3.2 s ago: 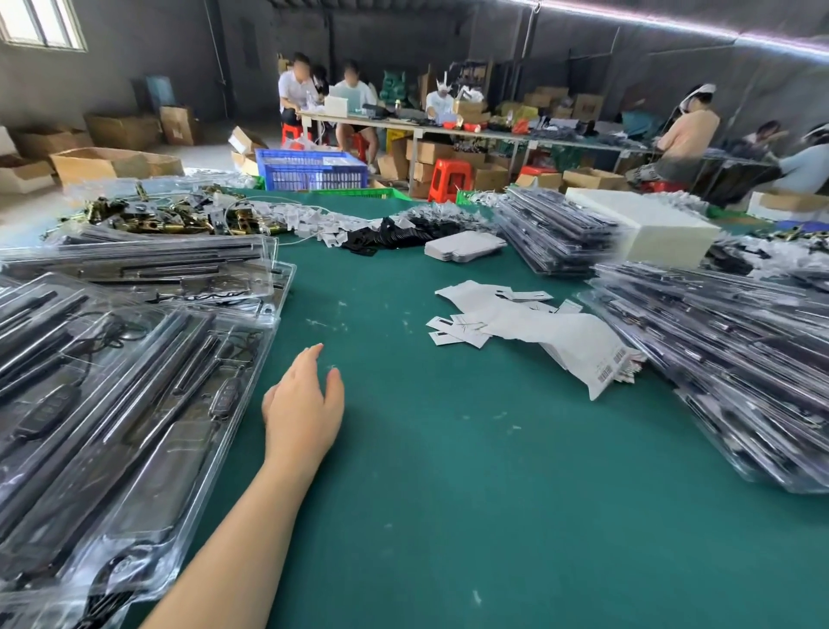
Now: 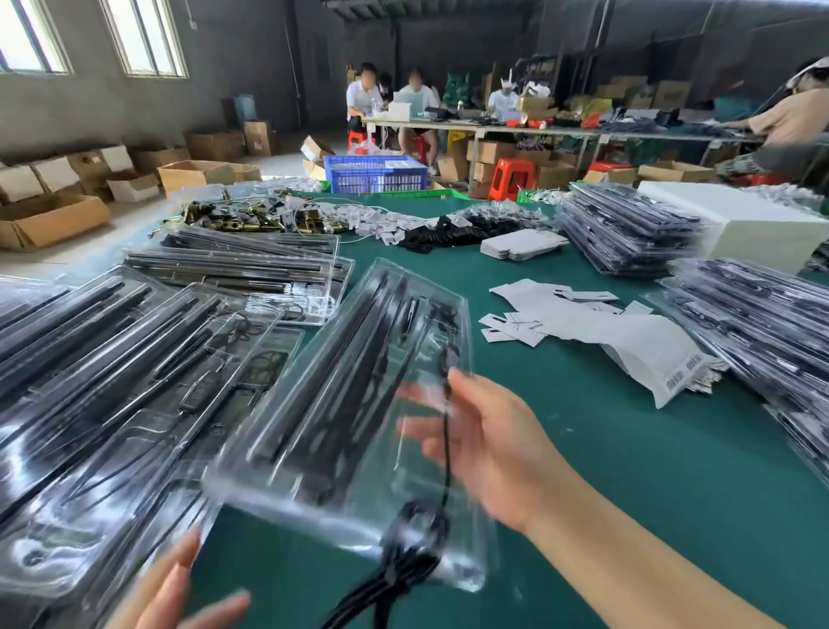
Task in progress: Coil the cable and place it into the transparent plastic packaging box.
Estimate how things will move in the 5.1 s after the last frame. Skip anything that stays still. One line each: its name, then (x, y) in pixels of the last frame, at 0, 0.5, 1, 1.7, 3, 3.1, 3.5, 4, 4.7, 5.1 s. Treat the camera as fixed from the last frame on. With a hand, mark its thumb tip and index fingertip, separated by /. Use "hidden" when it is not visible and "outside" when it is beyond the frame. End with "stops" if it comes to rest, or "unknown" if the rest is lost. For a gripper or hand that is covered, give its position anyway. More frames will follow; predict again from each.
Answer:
clear plastic packaging box with black rods: (363, 415) (414, 390) (519, 268) (469, 336) (467, 344) (468, 344) (465, 352) (457, 348) stops
black USB cable: (402, 571) (419, 550) (464, 360) (404, 393) (567, 395) (583, 385) (548, 333) (473, 307) (497, 317) (467, 321)
right hand: (442, 371)/(417, 371) (493, 354)/(476, 356) (561, 268)/(548, 271) (487, 325)/(497, 342) (591, 394)/(590, 390) (622, 376)/(623, 373) (573, 314)/(574, 306) (570, 279)/(530, 288) (495, 345)/(482, 346) (497, 355)/(478, 356)

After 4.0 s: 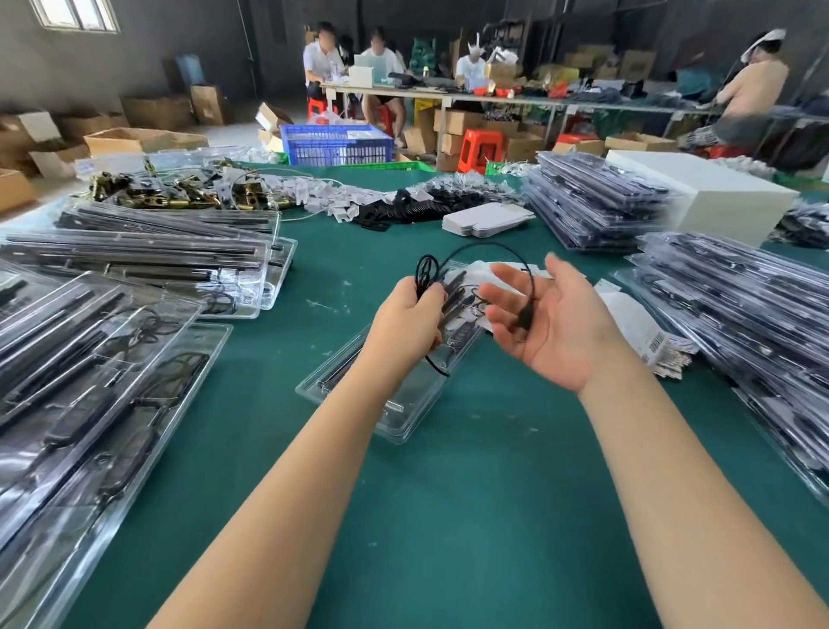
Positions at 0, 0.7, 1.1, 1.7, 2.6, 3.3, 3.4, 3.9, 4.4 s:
black USB cable: (430, 292) (455, 301) (424, 307) (451, 314) (463, 318) (477, 369) (469, 378) (465, 384) (463, 384)
left hand: (440, 285)/(436, 304) (491, 298)/(479, 314) (431, 287)/(442, 296) (459, 299)/(456, 323) (478, 372)/(468, 333) (455, 389)/(457, 379) (451, 391)/(456, 384) (457, 376)/(462, 358) (455, 403)/(451, 351)
right hand: (532, 260)/(488, 272) (450, 338)/(437, 339) (452, 350)/(431, 351) (465, 306)/(468, 278) (491, 291)/(484, 297) (473, 352)/(467, 368) (465, 361)/(460, 373) stops

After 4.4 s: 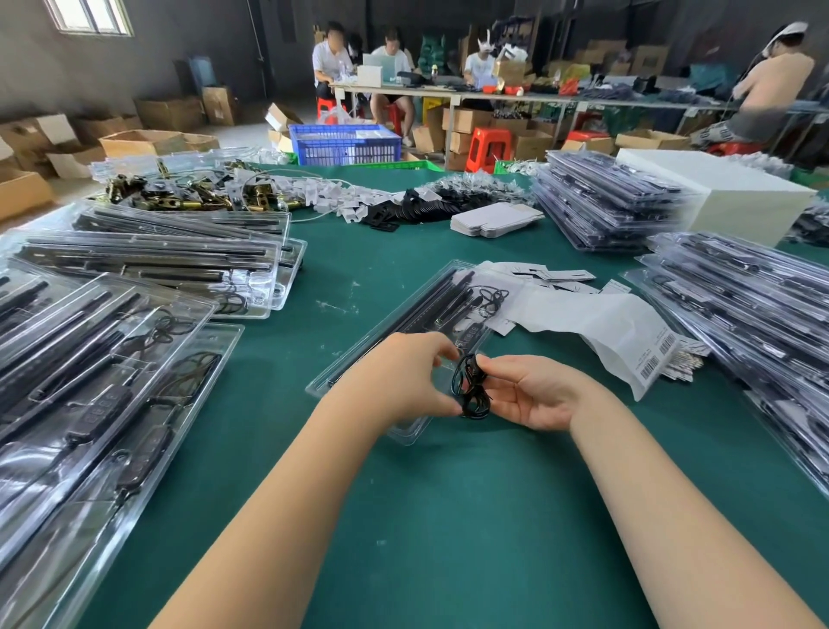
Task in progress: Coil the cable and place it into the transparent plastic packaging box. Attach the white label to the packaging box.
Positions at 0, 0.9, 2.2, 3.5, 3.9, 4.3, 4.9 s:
clear plastic packaging box with black rods: (411, 346) (417, 338) (418, 350) (419, 346) (416, 344) (376, 339) (369, 335)
black USB cable: (470, 385) (470, 377) (446, 389) (435, 388) (437, 387) (405, 378) (401, 373)
long white barcode label sheet: (587, 318) (587, 318) (587, 318) (587, 318) (563, 310) (509, 275) (491, 274)
left hand: (462, 404)/(459, 352) (406, 385)/(404, 366) (418, 379)/(411, 383) (430, 408)/(427, 382) (429, 409)/(439, 378) (410, 428)/(408, 395) (406, 394)/(395, 379)
right hand: (470, 358)/(467, 368) (470, 358)/(468, 362) (457, 368)/(465, 373) (447, 371)/(457, 382) (545, 332)/(544, 319) (511, 319)/(537, 331) (496, 339)/(498, 334)

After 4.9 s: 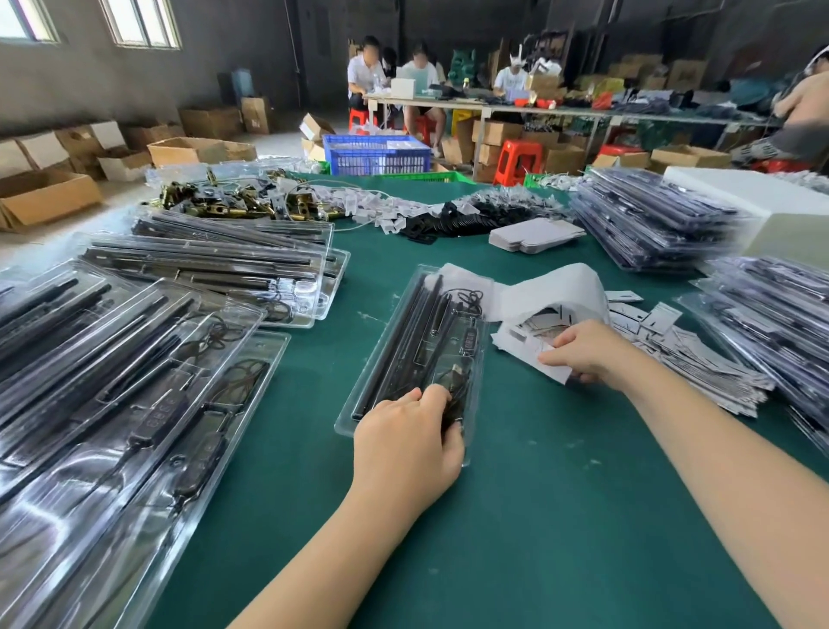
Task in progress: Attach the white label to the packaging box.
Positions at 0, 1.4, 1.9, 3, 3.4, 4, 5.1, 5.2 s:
black USB cable: (451, 393) (450, 395) (451, 396) (449, 397) (450, 399) (448, 406) (449, 417) (448, 421)
small white label: (544, 359) (506, 402) (491, 391) (498, 409) (481, 403) (466, 386) (451, 385) (450, 386)
left hand: (456, 416)/(443, 399) (452, 422)/(433, 419) (451, 424)/(433, 421) (450, 421)/(434, 418) (451, 424)/(434, 419) (462, 436)/(442, 412) (467, 436)/(441, 386) (464, 435)/(435, 376)
right hand: (543, 361)/(546, 356) (495, 400)/(486, 400) (484, 381)/(473, 384) (480, 409)/(468, 400) (480, 404)/(457, 385) (478, 395)/(487, 372) (458, 396)/(477, 371) (458, 397)/(477, 372)

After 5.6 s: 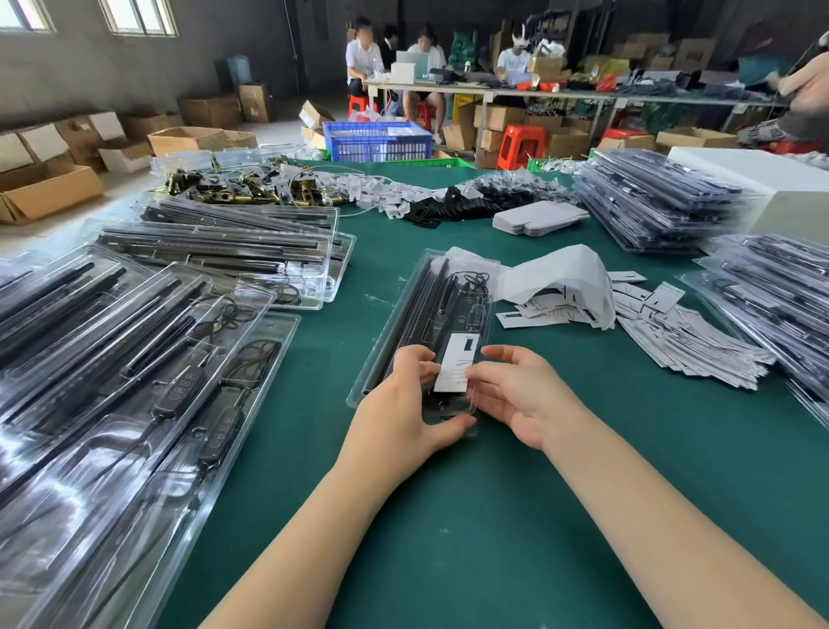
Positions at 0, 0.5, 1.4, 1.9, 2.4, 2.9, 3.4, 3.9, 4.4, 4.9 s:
clear plastic packaging box with black rods: (427, 335) (427, 335) (428, 335) (433, 334) (460, 339) (513, 282) (518, 264) (519, 259) (498, 291) (477, 305)
black USB cable: (448, 394) (448, 394) (448, 397) (462, 375) (473, 357) (485, 338) (462, 338) (458, 339) (455, 346) (426, 349)
small white label: (456, 362) (456, 363) (458, 369) (468, 365) (491, 363) (502, 334) (479, 340) (472, 341) (463, 346) (433, 345)
long white barcode label sheet: (551, 272) (551, 272) (551, 272) (551, 272) (551, 272) (551, 272) (551, 272) (551, 272) (551, 272) (715, 367)
left hand: (472, 422)/(440, 363) (461, 411)/(455, 362) (454, 425)/(446, 363) (472, 441)/(460, 419) (492, 415)/(484, 393) (440, 370)/(448, 368) (424, 379)/(424, 363) (415, 382)/(418, 365) (427, 357)/(426, 342) (396, 348)/(398, 349)
right hand: (464, 374)/(479, 352) (459, 376)/(470, 344) (463, 384)/(486, 358) (474, 364)/(485, 381) (491, 340)/(477, 358) (519, 317)/(502, 318) (494, 332)/(483, 328) (489, 334)/(478, 327) (471, 336)/(463, 333) (656, 319)/(644, 318)

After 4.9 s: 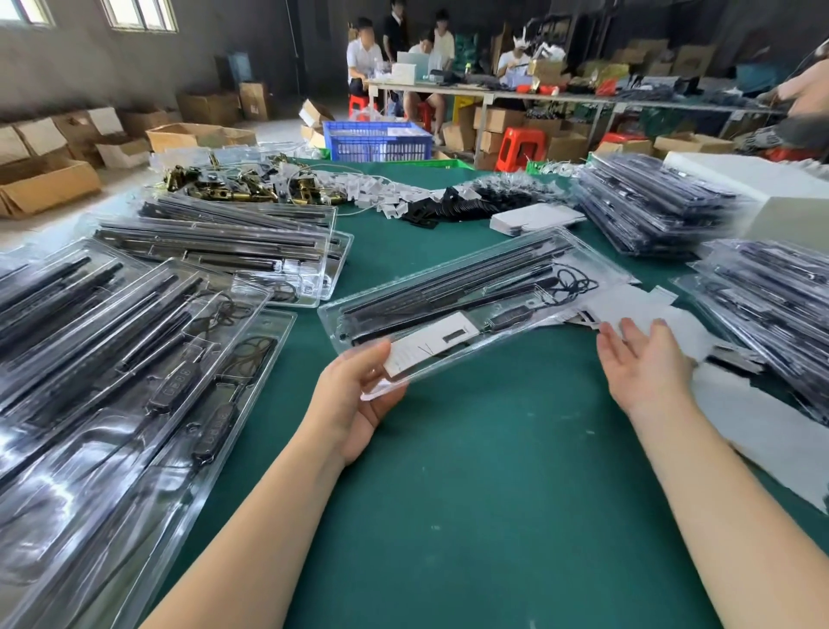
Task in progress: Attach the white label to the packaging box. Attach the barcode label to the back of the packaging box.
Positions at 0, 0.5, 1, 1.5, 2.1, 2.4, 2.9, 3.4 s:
clear plastic packaging box with black rods: (473, 305) (419, 259) (496, 313) (558, 247) (450, 325) (440, 341) (474, 355) (454, 360)
black USB cable: (421, 348) (480, 328) (554, 304) (637, 277) (532, 326) (518, 347) (552, 364) hidden
small white label: (429, 344) (384, 313) (478, 351) (630, 281) (528, 333) (521, 351) (555, 368) hidden
long white barcode label sheet: (706, 370) (671, 348) (692, 370) (692, 370) (692, 370) (672, 344) (689, 330) (475, 362)
left hand: (391, 347)/(393, 347) (357, 337)/(363, 339) (420, 340)/(443, 346) (391, 335)/(342, 315) (325, 338)/(311, 317) (318, 343)/(312, 321) (350, 356)/(353, 332) (444, 358)/(444, 335)
right hand: (649, 322)/(637, 321) (598, 328)/(604, 332) (536, 333)/(507, 288) (543, 273)/(521, 279) (552, 325)/(548, 333) (617, 345)/(647, 320) (744, 286)/(732, 309) (494, 321)/(485, 321)

